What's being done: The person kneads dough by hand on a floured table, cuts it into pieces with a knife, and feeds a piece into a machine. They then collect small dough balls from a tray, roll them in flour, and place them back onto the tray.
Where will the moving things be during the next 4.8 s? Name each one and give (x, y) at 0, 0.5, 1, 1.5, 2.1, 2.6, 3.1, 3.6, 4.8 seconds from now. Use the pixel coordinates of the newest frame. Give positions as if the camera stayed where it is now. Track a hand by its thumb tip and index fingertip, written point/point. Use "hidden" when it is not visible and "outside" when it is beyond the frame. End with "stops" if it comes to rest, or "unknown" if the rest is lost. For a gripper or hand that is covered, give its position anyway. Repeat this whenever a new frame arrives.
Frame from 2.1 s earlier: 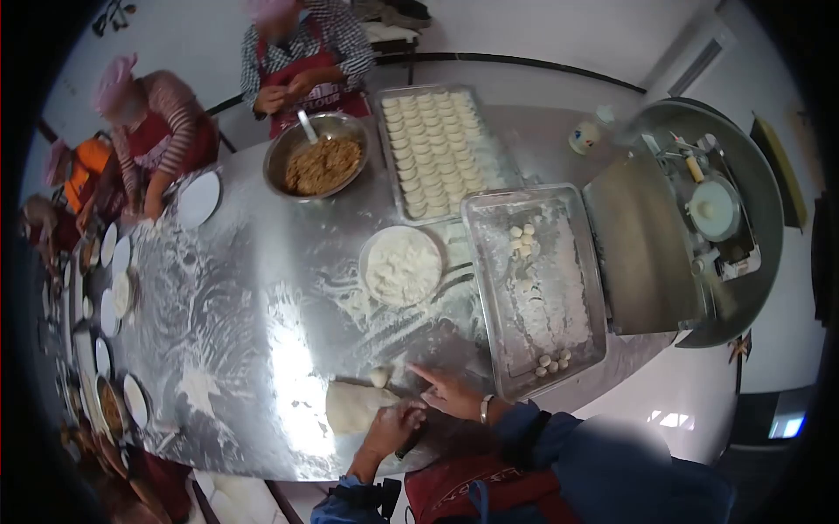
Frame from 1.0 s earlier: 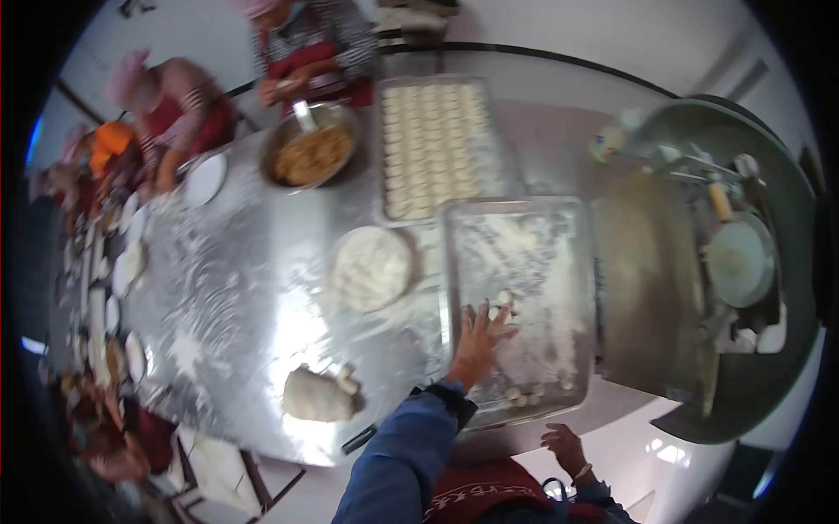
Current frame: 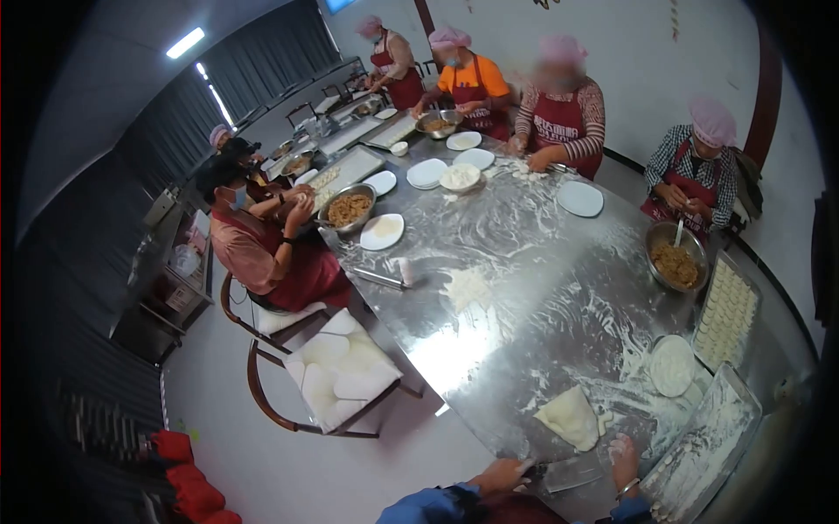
cleaver with black handle: (564, 473) (486, 412) (528, 426) (528, 383) (584, 349) (572, 353) (562, 368) (581, 409) hidden
large wedge of dough: (569, 418) (567, 416) (565, 413) (573, 381) (572, 374) (561, 384) (563, 399) (601, 472) (609, 481)
oblong piece of dough: hidden hidden hidden hidden hidden hidden (539, 398) (539, 398) (566, 387)
left hand: (527, 478)/(531, 463) (469, 455)/(459, 443) (491, 459)/(481, 453) (478, 435)/(474, 436) (523, 403)/(525, 396) (535, 406)/(532, 403) (504, 415)/(498, 413) (519, 440)/(515, 436) (565, 387)/(567, 363)
right hand: (613, 453)/(618, 436) (580, 430)/(600, 401) (553, 440)/(589, 404) (571, 410)/(590, 380) (585, 350)/(599, 331) (568, 358)/(573, 343) (561, 406)/(583, 388) (602, 477)/(620, 471) (573, 382)/(587, 368)

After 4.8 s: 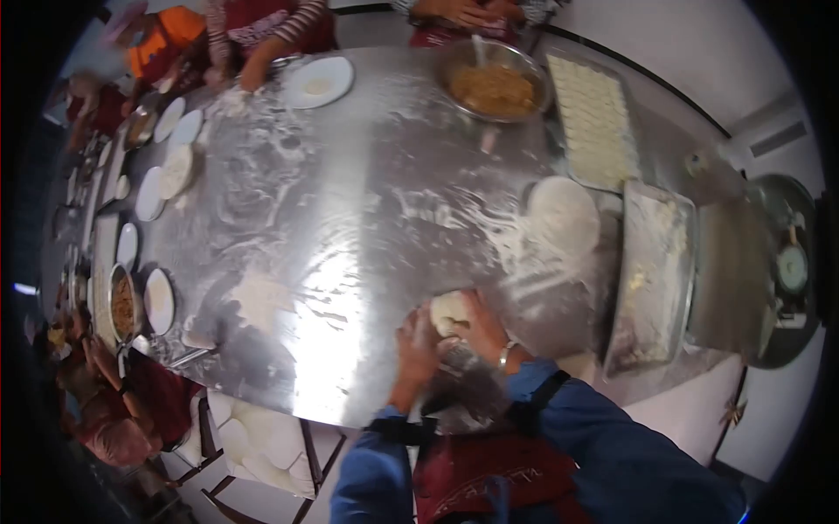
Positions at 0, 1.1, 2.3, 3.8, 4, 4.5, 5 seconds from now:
oblong piece of dough: (448, 313) (487, 315) (571, 300) (505, 315) (493, 329) (481, 328) (478, 333)
left hand: (447, 336)/(428, 307) (477, 322)/(471, 301) (679, 224)/(684, 211) (492, 329)/(471, 306) (482, 347)/(467, 321) (471, 344)/(465, 310) (467, 346)/(465, 314)
right hand: (453, 325)/(458, 298) (482, 328)/(492, 298) (636, 367)/(629, 370) (562, 339)/(562, 304) (490, 349)/(487, 313) (487, 334)/(474, 302) (483, 346)/(471, 306)

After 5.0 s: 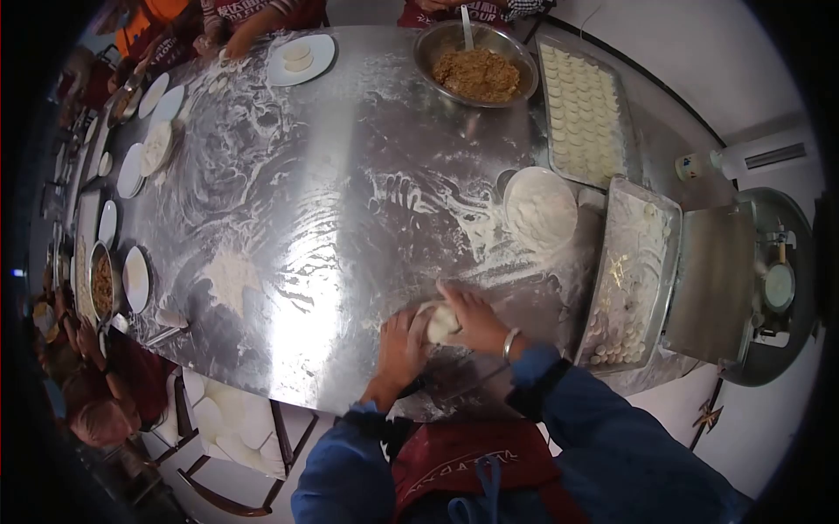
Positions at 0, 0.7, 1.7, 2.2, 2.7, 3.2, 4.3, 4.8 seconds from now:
oblong piece of dough: (442, 322) (461, 336) (622, 432) (732, 437) hidden hidden hidden hidden
left hand: (430, 335)/(430, 302) (448, 356)/(453, 319) (626, 455)/(641, 433) (690, 456)/(712, 435) (648, 351)/(653, 332) (554, 217)/(557, 200) (632, 301)/(626, 300) (593, 356)/(595, 347)
right hand: (448, 335)/(437, 294) (467, 366)/(459, 340) (632, 452)/(638, 422) (736, 456)/(751, 443) unknown

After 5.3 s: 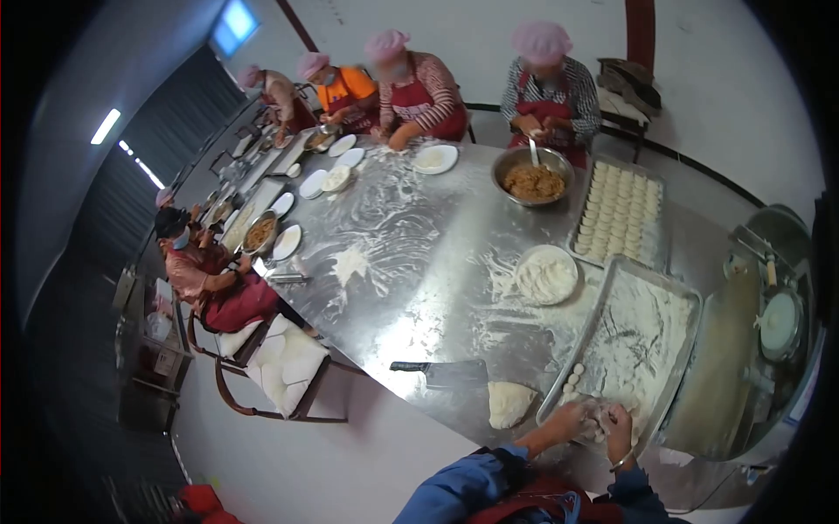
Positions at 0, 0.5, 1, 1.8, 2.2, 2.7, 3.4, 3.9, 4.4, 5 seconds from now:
handful of small dough balls: hidden hidden hidden hidden hidden hidden (603, 409) (603, 409) (612, 416) (488, 326)
left hand: (590, 415)/(597, 400) (611, 407)/(610, 401) (592, 404)/(593, 394) (549, 400)/(558, 392) (526, 389)/(532, 387) (539, 389)/(548, 385) (592, 388)/(594, 370) (567, 416)/(565, 399) (605, 413)/(617, 393) (467, 303)/(474, 304)
right hand: (603, 414)/(605, 411) (629, 410)/(623, 409) (627, 425)/(648, 409) (618, 358)/(637, 338) (641, 316)/(665, 304) (582, 358)/(597, 337) (619, 419)/(644, 404) (618, 444)/(631, 431) (633, 394)/(627, 389) (489, 312)/(492, 307)

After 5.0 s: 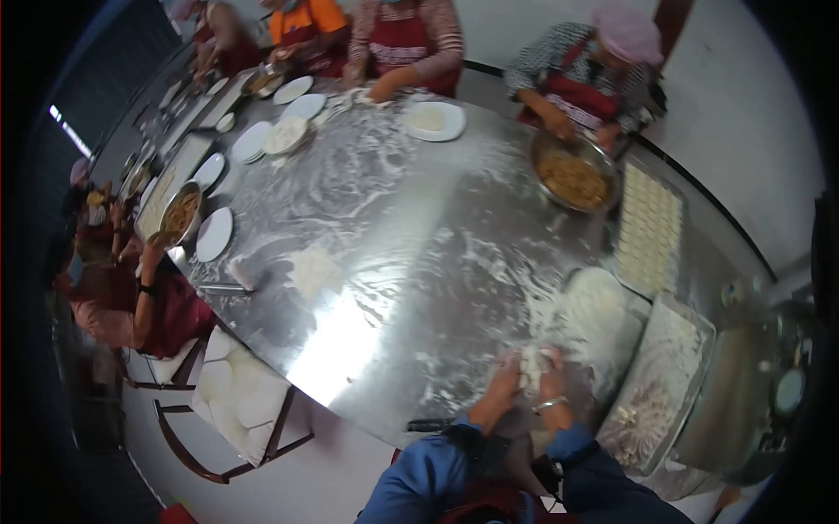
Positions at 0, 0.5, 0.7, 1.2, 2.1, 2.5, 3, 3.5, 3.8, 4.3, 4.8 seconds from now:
handful of small dough balls: (531, 369) (362, 270) (362, 270) (362, 270) (362, 270) (362, 270) (362, 270) (362, 270) (362, 270) (360, 280) (358, 163)
left hand: (517, 352)/(519, 347) (328, 276)/(324, 264) (330, 290)/(325, 273) (319, 245)/(315, 238) (301, 234)/(299, 230) (297, 200)/(290, 183) (319, 227)/(325, 217) (323, 186)/(319, 170) (317, 202)/(310, 187) (366, 323)/(381, 299) (371, 201)/(372, 184)
right hand: (536, 354)/(537, 346) (423, 304)/(431, 282) (481, 297)/(491, 275) (487, 297)/(499, 271) (490, 296)/(498, 269) unknown

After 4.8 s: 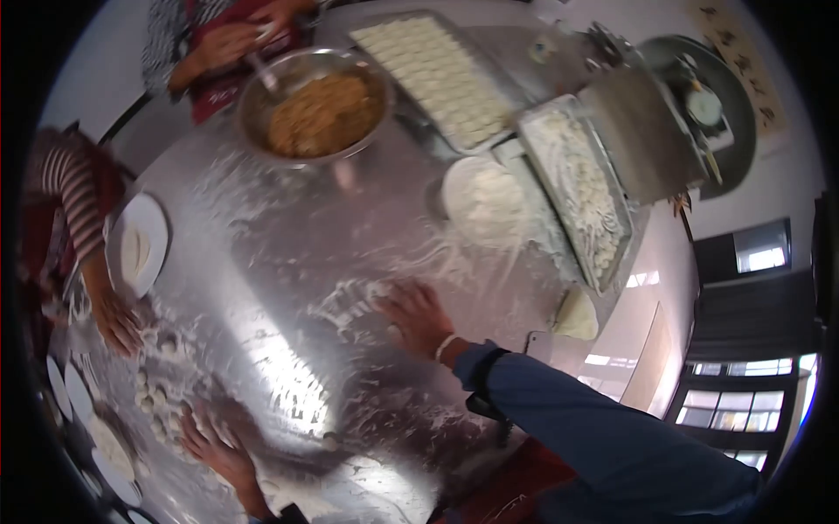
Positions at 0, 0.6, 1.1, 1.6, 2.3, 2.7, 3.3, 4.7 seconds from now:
left hand: (223, 420)/(197, 405) (502, 269)/(494, 238) (563, 147)/(561, 133) (595, 219)/(603, 204) (582, 356)/(578, 341) (598, 397)/(594, 387) (599, 419)/(594, 411) (576, 290)/(559, 289)
right hand: (394, 330)/(377, 298) (549, 311)/(541, 293) (608, 219)/(609, 198) (617, 207)/(622, 187) (601, 246)/(591, 220) (592, 258)/(589, 236) (594, 212)/(599, 187) (577, 292)/(568, 284)

